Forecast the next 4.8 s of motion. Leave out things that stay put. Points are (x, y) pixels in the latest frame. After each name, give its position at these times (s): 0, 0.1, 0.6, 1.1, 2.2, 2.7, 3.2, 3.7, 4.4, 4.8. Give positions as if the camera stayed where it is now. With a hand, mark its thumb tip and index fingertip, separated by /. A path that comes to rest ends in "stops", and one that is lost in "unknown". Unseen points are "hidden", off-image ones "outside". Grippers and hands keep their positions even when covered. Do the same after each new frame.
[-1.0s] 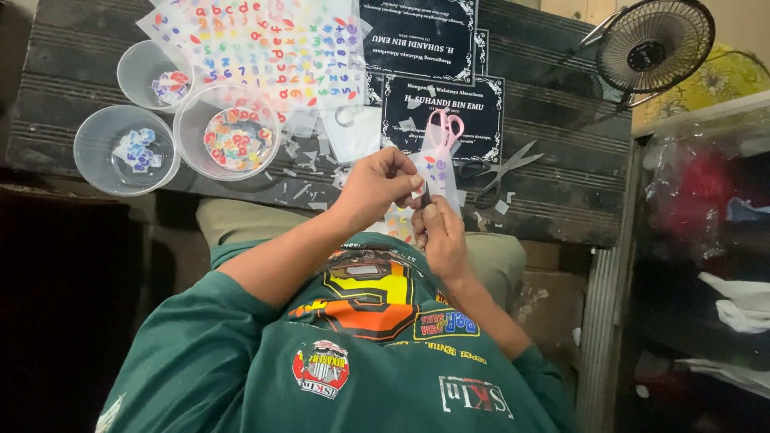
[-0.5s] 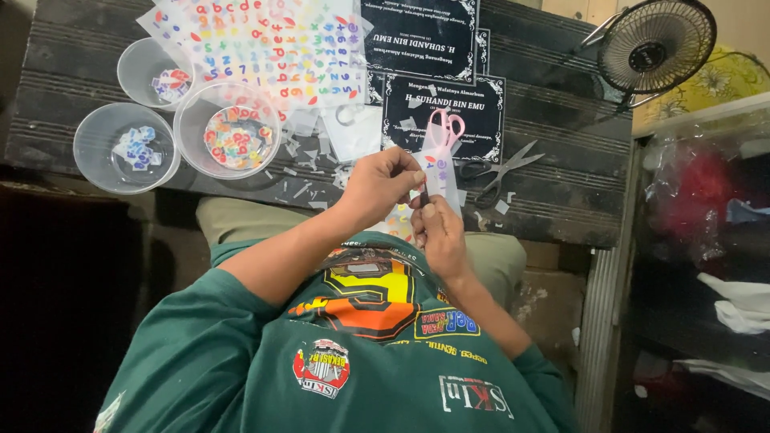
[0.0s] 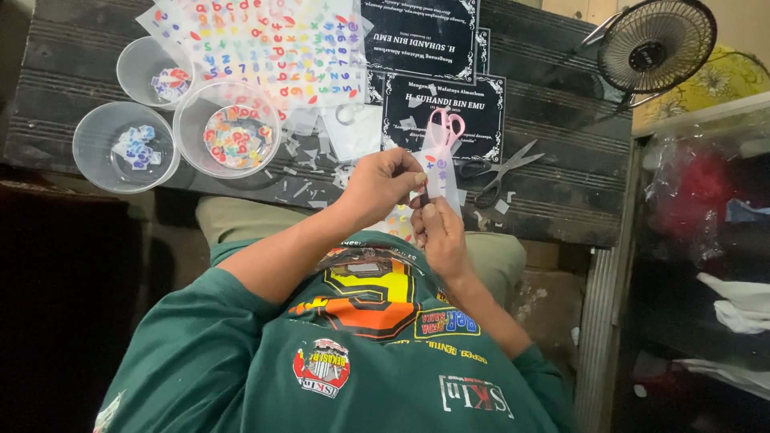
left hand: (420, 177)/(422, 175) (419, 178)/(422, 176) (421, 176)/(424, 176) (421, 180)/(424, 175) (420, 180)/(424, 175) (417, 191)/(417, 178) (414, 189)/(419, 170) (413, 185)/(416, 170) (419, 188)/(417, 194) (419, 186)/(416, 197)

